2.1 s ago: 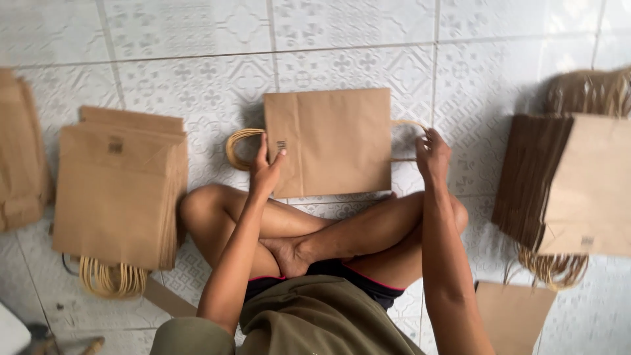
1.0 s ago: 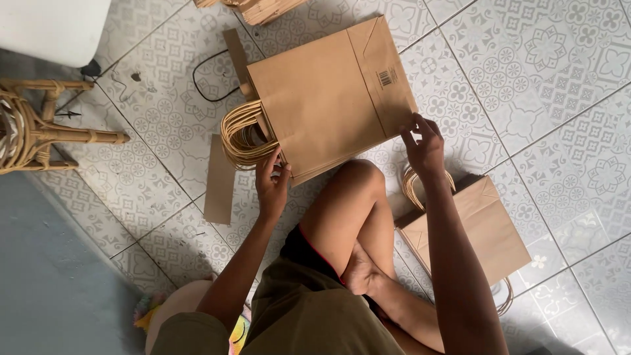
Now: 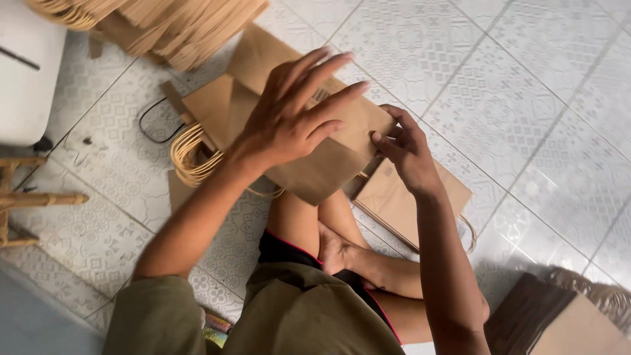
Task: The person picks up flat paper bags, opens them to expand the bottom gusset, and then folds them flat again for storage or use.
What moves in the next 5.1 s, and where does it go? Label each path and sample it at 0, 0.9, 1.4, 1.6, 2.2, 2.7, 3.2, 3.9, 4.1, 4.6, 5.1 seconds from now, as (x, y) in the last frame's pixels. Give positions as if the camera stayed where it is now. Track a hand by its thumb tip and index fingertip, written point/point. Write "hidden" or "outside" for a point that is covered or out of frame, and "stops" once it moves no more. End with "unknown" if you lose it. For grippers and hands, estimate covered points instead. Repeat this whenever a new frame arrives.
brown paper bag with handles: (306, 123) (400, 183) (376, 197) (363, 194) (369, 194) (398, 204) (468, 231) (476, 242) (470, 231) (439, 207) (500, 217)
left hand: (343, 120)/(359, 86) (432, 135)/(435, 102) (424, 180)/(433, 147) (408, 163)/(410, 130) (378, 137)/(377, 138) (383, 174)/(382, 155) (434, 228)/(444, 196) (432, 246)/(445, 184) (426, 232)/(444, 179) (422, 222)/(426, 161) (436, 247)/(452, 182)
right hand: (376, 138)/(377, 112) (510, 294)/(510, 276) (439, 268)/(449, 244) (436, 263)/(439, 249) (489, 271)/(470, 270) (555, 294)/(533, 287) outside/(623, 323) outside outside (509, 304)/(516, 278) (532, 307)/(533, 305)

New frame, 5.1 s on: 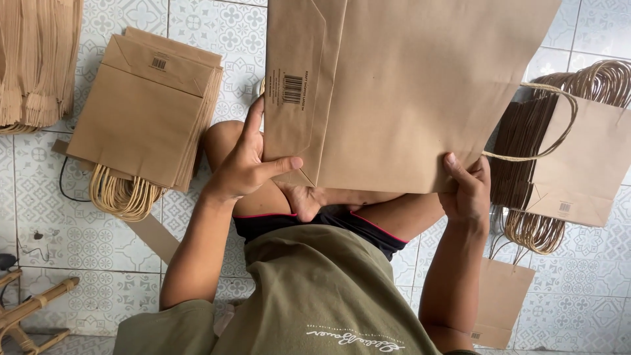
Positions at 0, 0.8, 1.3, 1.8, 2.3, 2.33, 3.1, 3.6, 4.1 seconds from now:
brown paper bag with handles: (389, 89) (376, 72) (396, 73) (404, 76) (378, 104) (375, 101) (391, 113) (393, 109) (378, 136)
left hand: (299, 164)/(275, 88) (392, 168)/(366, 86) (387, 178)/(380, 111) (380, 176)/(388, 122) (374, 163)/(371, 104) (377, 160)/(371, 103) (340, 130)/(349, 82) (323, 124)/(345, 78) (332, 135)/(346, 108)
right hand: (453, 160)/(454, 157) (370, 169)/(371, 155) (392, 179)/(376, 138) (380, 167)/(379, 143) (384, 151)/(374, 162) (381, 153)/(370, 157) (420, 153)/(429, 126) (438, 143)/(438, 137) (397, 178)/(401, 108)

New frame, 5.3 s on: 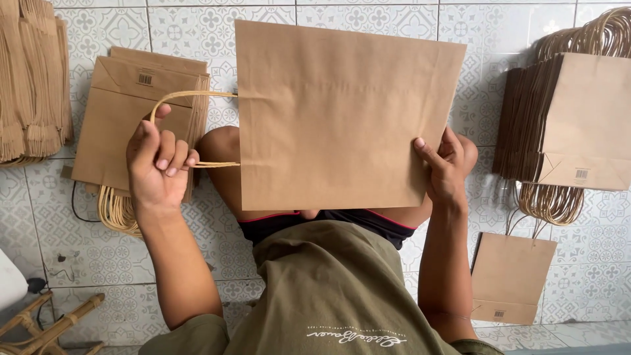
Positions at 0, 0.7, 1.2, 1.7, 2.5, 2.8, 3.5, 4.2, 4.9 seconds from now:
brown paper bag with handles: (340, 118) (339, 115) (325, 140) (312, 120) (316, 158) (327, 151) (312, 119) (331, 101) (337, 95)
left hand: (145, 124)/(163, 110) (153, 112)/(153, 101) (143, 110)/(128, 95) (104, 114)/(92, 94) (334, 179)/(349, 184) (244, 98)/(271, 38) (275, 146)/(243, 125) (299, 91)/(277, 69) (306, 81)/(286, 69)
right hand: (421, 144)/(423, 121) (416, 149)/(420, 136) (410, 146)/(417, 140) (400, 145)/(404, 147) (369, 158)/(381, 93) (394, 138)/(395, 126) (394, 123)/(396, 116) (435, 82)/(440, 75) (393, 69)/(404, 63)

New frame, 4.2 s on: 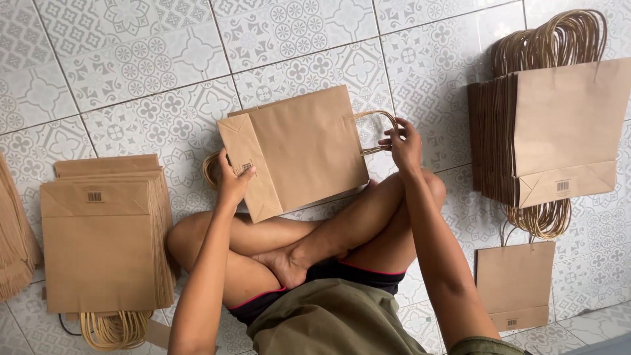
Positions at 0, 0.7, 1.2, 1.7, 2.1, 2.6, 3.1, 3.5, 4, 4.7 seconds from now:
brown paper bag with handles: (294, 151) (298, 141) (300, 142) (302, 141) (299, 142) (299, 142) (308, 126) stops
brown paper bag with handles: (99, 247) (99, 247) (99, 247) (99, 247) (99, 247) (99, 247) (99, 247) (99, 247) (117, 247) (133, 212)
left hand: (255, 168)/(227, 148) (261, 153)/(237, 141) (262, 156)/(241, 141) (259, 149)/(234, 140) (257, 140)/(256, 153) (257, 146)/(251, 153) (173, 216)/(159, 204) (130, 332)/(123, 327) (138, 328)/(119, 331) (121, 322)/(105, 311)
right hand: (393, 129)/(397, 119) (347, 125)/(359, 113) (348, 126)/(354, 118) (347, 121)/(357, 115) (347, 118)/(355, 119) (342, 123)/(352, 118) (349, 129)/(351, 128) (182, 197)/(187, 187) (151, 216)/(143, 200) (205, 252)/(187, 228)

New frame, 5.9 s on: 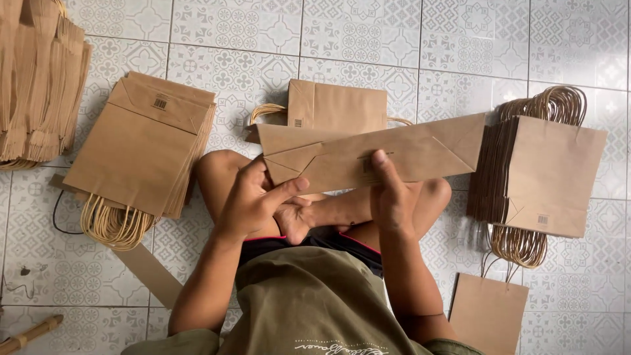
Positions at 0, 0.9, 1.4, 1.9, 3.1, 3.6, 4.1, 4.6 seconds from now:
brown paper bag with handles: (370, 153) (336, 156) (353, 165) (339, 151) (351, 137) (322, 98) (326, 122) (344, 130)
left hand: (304, 191)/(299, 165) (268, 171)/(261, 156) (260, 165)/(271, 184) (306, 164)/(309, 161) (279, 173)/(279, 147) (334, 172)/(338, 160) (256, 128)/(265, 119) (279, 156)/(270, 114)
right hand: (377, 160)/(397, 147) (404, 171)/(407, 174) (428, 183)/(429, 165) (410, 191)/(436, 161) (400, 182)/(404, 179) (319, 196)/(321, 152) (387, 149)/(403, 131) (405, 144)/(404, 144)

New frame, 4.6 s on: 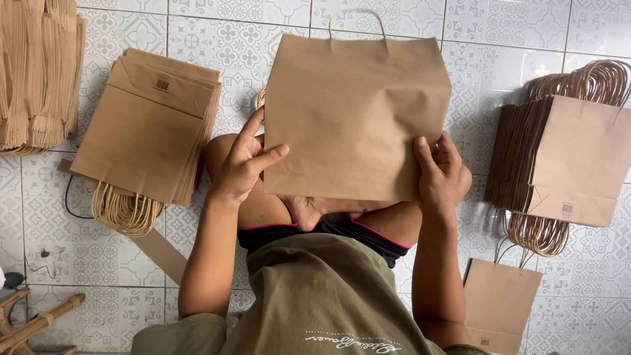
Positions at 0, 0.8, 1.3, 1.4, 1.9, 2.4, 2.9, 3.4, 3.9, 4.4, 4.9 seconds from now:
brown paper bag with handles: (355, 118) (349, 143) (364, 100) (349, 119) (390, 134) (341, 156) (332, 110) (340, 97) (347, 91) (348, 95) (349, 99)
left hand: (285, 151)/(275, 105) (275, 143)/(278, 127) (302, 148)/(321, 139) (317, 164)/(342, 158) (325, 203)/(332, 148) (277, 151)/(263, 134) (278, 101)/(266, 86) (298, 91)/(285, 78) (311, 85)/(292, 74) (314, 91)/(294, 81) (315, 93)/(294, 85)
right hand: (422, 136)/(420, 136) (404, 165)/(412, 153) (410, 135)/(415, 106) (440, 125)/(410, 102) (427, 134)/(433, 111) (417, 142)/(434, 154) (436, 108)/(438, 106) (429, 103)/(431, 98) (421, 99)/(429, 93) stops

